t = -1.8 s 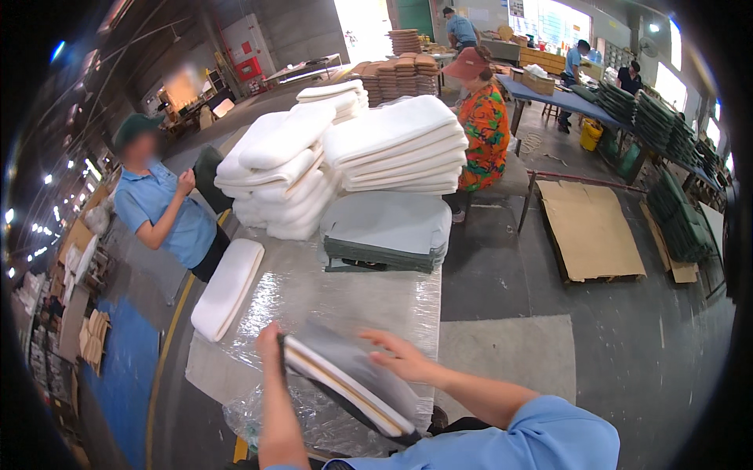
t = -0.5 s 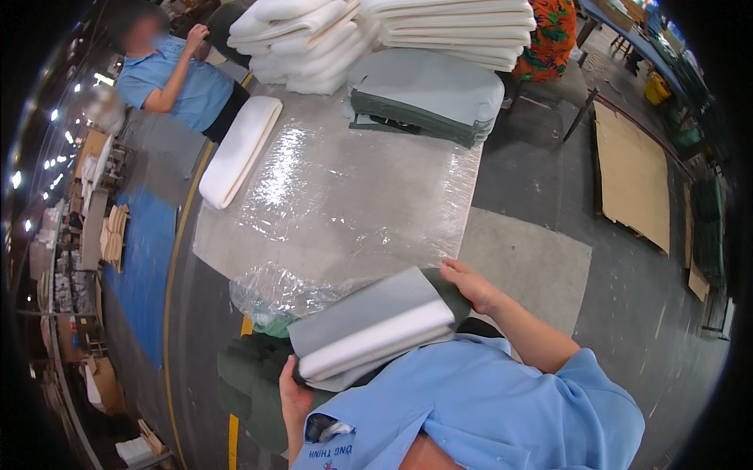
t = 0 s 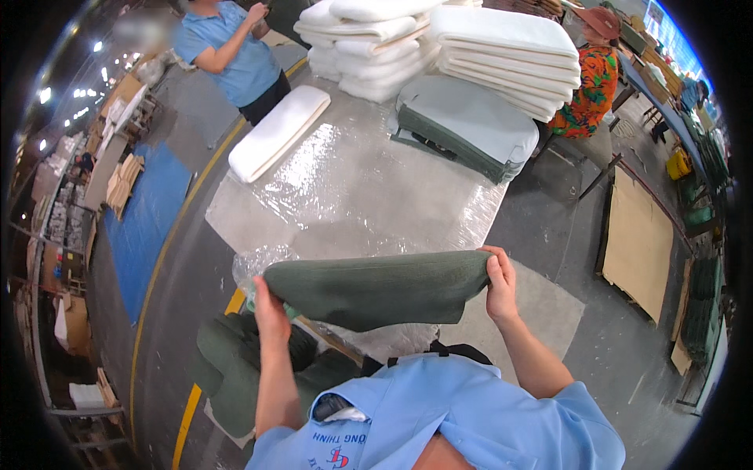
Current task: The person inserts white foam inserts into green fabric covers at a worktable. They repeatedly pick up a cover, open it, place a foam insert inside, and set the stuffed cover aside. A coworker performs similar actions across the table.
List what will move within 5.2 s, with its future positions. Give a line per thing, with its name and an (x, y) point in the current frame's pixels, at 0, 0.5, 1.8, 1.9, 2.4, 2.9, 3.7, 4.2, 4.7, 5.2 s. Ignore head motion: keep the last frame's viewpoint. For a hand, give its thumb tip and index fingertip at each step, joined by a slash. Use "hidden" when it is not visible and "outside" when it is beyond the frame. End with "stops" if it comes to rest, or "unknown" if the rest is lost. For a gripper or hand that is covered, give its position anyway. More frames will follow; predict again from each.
green fabric cover stuffed with white foam: (376, 289) (377, 309) (398, 330) (396, 333) (402, 338) (418, 341) (403, 335) (401, 333) (370, 227) (394, 310)
left hand: (257, 277)/(278, 267) (275, 283)/(300, 277) (383, 309)/(380, 306) (379, 304)/(375, 302) (371, 326)/(365, 330) (362, 322)/(360, 335) (396, 342)/(397, 324) (335, 378)/(338, 373) (363, 341)/(333, 325) (339, 312)/(352, 307)
right hand: (487, 256)/(476, 252) (448, 314)/(451, 286) (419, 351)/(409, 343) (423, 282)/(412, 274) (400, 271)/(404, 271) (407, 274)/(414, 278) (410, 325)/(410, 315) (437, 271)/(438, 266) (412, 265)/(422, 217) (414, 338)/(374, 331)

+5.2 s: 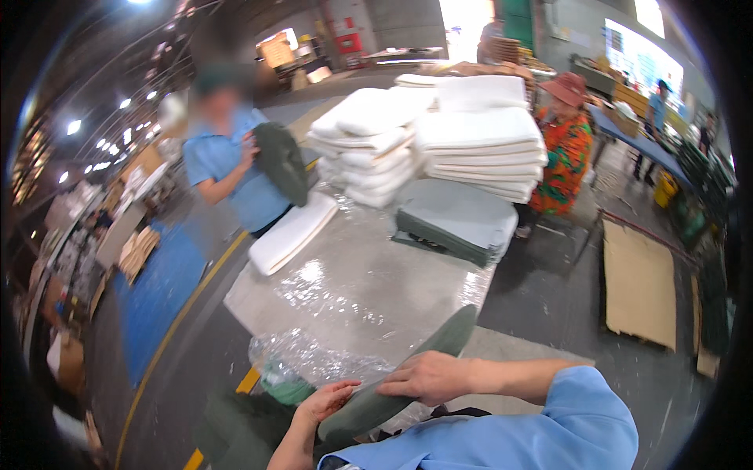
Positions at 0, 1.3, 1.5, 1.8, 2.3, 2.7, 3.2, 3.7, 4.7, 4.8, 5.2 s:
green fabric cover stuffed with white foam: (398, 378) (407, 407) (408, 404) (397, 395) (393, 387) (380, 382) (393, 371) (392, 365) (417, 370) (424, 367) (423, 378)
left hand: (350, 384)/(361, 382) (365, 382)/(358, 391) (365, 381)/(359, 390) (356, 381)/(352, 381) (376, 443)/(365, 414) (372, 420)/(360, 392) (373, 418)/(359, 391) (351, 416)/(311, 415) (401, 358)/(390, 359) (401, 358)/(389, 356) (391, 360)/(382, 363)
right hand: (415, 396)/(379, 389) (390, 367)/(394, 365) (388, 366)/(392, 364) (383, 351)/(382, 348) (450, 385)/(424, 360) (434, 374)/(413, 352) (388, 403)/(374, 389) (396, 385)/(385, 359) (454, 349)/(437, 379) (449, 363)/(446, 387) (421, 344)/(418, 337)

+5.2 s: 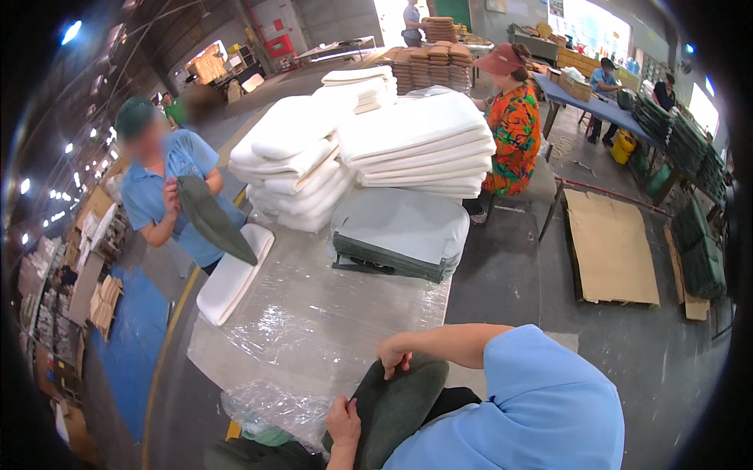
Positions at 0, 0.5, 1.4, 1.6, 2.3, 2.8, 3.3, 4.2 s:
green fabric cover stuffed with white foam: (391, 411) (394, 415) (375, 419) (361, 408) (372, 396) (370, 395) (360, 403) outside
left hand: (353, 401)/(346, 405) (348, 408)/(350, 422) outside/(344, 462) (354, 463)/(327, 441) (368, 448)/(340, 446) (357, 451)/(325, 447) (339, 455)/outside outside
right hand: (379, 379)/(375, 369) (373, 353)/(377, 358) (425, 391)/(392, 374) (410, 384)/(383, 368) (417, 373)/(388, 360) (407, 374)/(389, 342) (406, 365)/(397, 350) outside

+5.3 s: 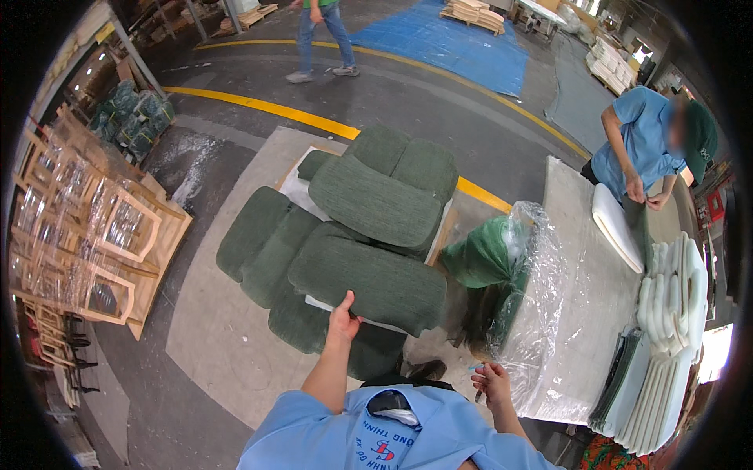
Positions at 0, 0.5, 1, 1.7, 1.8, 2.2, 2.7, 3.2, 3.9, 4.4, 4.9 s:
green fabric cover stuffed with white foam: (367, 280) (357, 270) (427, 313) stops
green fabric cover with grey lining: (626, 382) (626, 382) (626, 382) (626, 382) (626, 382) (626, 382) (626, 382) (618, 378) (632, 383) (642, 393) (638, 395)
left hand: (351, 285)/(353, 283) (340, 271)/(341, 277) (349, 271)/(340, 273) (506, 358)/(510, 342) (523, 364)/(530, 351) (558, 380)/(560, 374) (563, 376)/(563, 371) (569, 377)/(568, 373) (627, 363)/(635, 337) (646, 376)/(669, 358) (642, 378)/(663, 369)
right hand: (485, 363)/(482, 362) (488, 374)/(484, 373) (497, 409)/(492, 408) outside outside (511, 461)/(508, 460) (607, 388)/(604, 386) (627, 345)/(628, 343) (642, 371)/(642, 373) (647, 388)/(662, 381) (644, 383)/(655, 376)

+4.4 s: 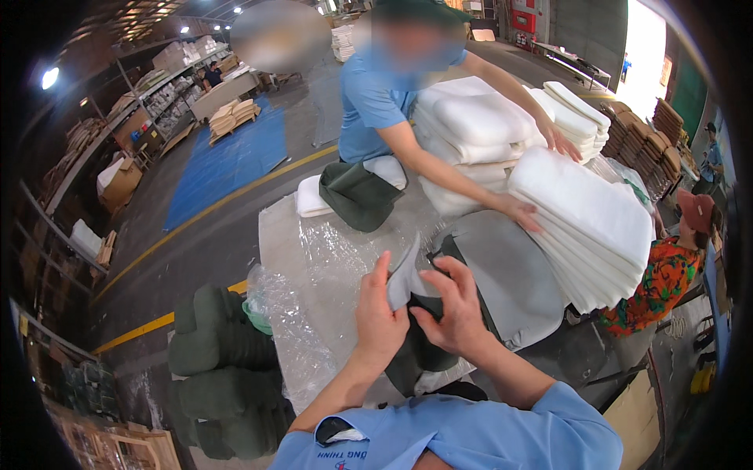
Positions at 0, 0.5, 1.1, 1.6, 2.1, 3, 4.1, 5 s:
green fabric cover with grey lining: (414, 317) (381, 335) (383, 344) (361, 356) (350, 342) (358, 368) (322, 356) (332, 350)
left hand: (396, 299)/(383, 255) (359, 319)/(359, 287) (359, 314)/(361, 301) (348, 345)/(359, 330) (334, 340)/(337, 328) (342, 356)/(339, 342) (295, 351)/(310, 335) (293, 337)/(319, 327)
right hand: (424, 301)/(429, 274) (393, 311)/(379, 297) (391, 323)/(385, 312) (370, 328)/(370, 312) (369, 315)/(361, 298) (366, 340)/(359, 336) (522, 306)/(609, 205) (409, 301)/(437, 198)

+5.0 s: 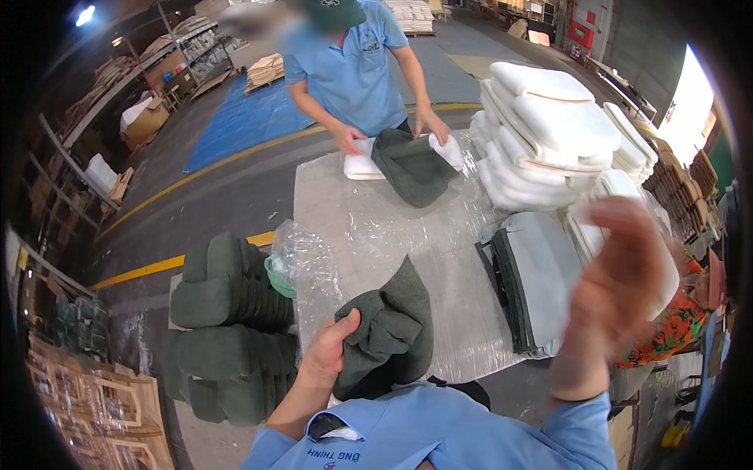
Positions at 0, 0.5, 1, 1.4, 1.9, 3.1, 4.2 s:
green fabric cover with grey lining: (386, 331) (378, 331) (410, 350) (385, 326) (427, 286) (410, 338) (414, 341)
left hand: (349, 311)/(376, 303) (322, 301)/(375, 309) (381, 360)/(406, 351) (356, 296)/(383, 292) (354, 304)/(329, 278) (417, 292)/(399, 253) (381, 331)/(391, 328)
right hand: (572, 304)/(606, 202) (422, 282)/(413, 280) (401, 282)/(403, 272) (428, 290)/(427, 298) (497, 252)/(481, 254) (430, 304)/(427, 297) (393, 308)/(397, 298)

